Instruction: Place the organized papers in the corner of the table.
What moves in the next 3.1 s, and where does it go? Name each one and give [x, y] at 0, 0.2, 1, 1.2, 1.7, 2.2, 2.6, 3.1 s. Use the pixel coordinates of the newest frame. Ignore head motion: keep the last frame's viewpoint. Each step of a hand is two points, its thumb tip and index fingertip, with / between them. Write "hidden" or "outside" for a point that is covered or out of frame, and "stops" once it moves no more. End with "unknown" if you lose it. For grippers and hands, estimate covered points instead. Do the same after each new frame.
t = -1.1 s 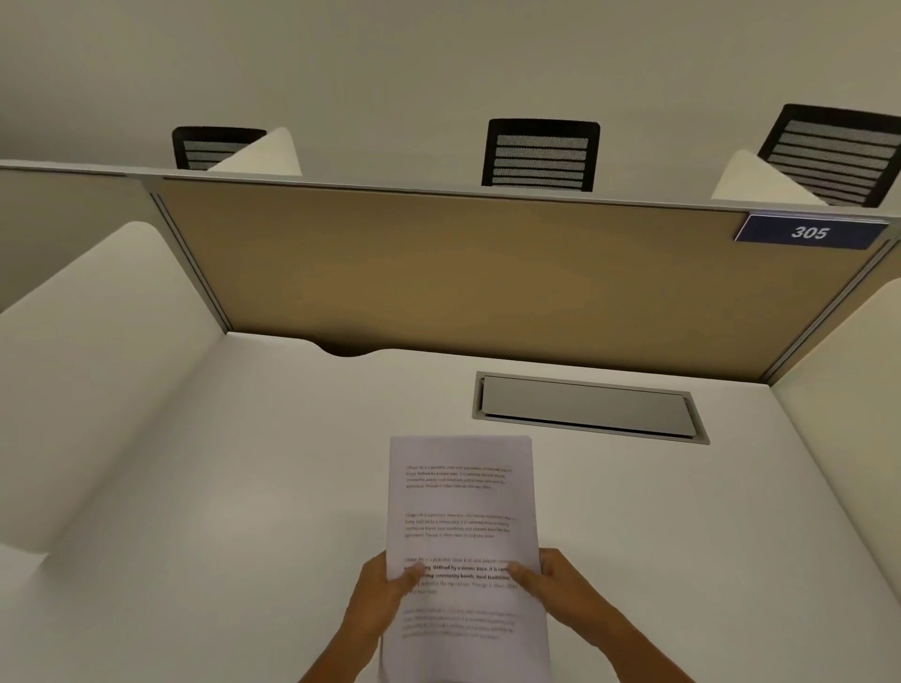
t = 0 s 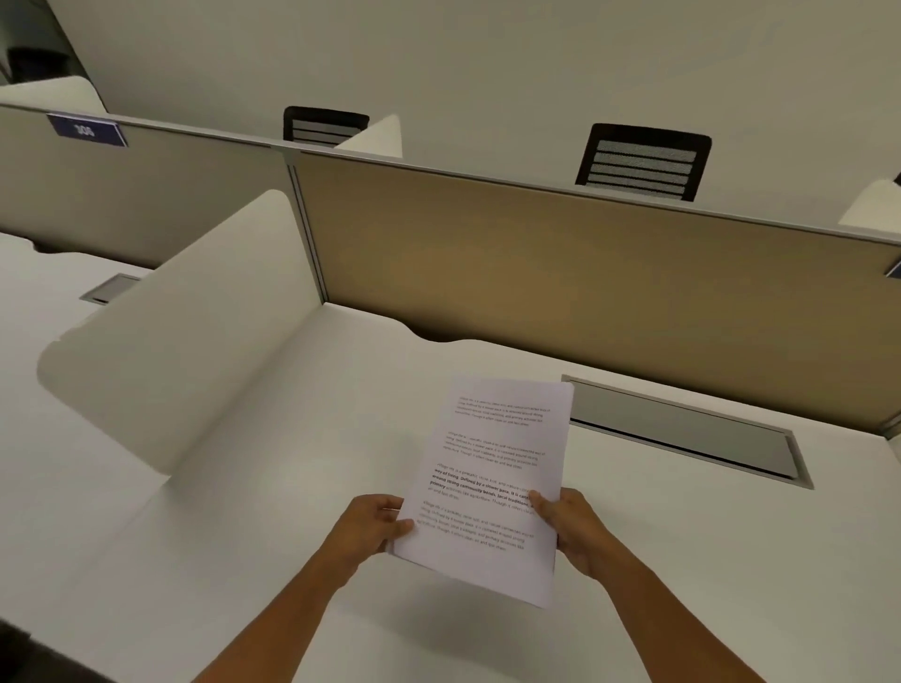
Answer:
stack of printed white papers: [490, 479] [467, 454] [373, 376] [359, 366] [339, 362] stops
left hand: [412, 526]/[414, 510] [388, 512]/[399, 485] [321, 378]/[324, 376] [312, 370]/[314, 369] [295, 367]/[297, 363] [291, 370]/[290, 363] [290, 370]/[294, 363] [302, 361]/[287, 353]
right hand: [529, 496]/[522, 492] [505, 468]/[501, 465] [405, 389]/[401, 385] [387, 374]/[384, 369] [369, 369]/[382, 365] stops

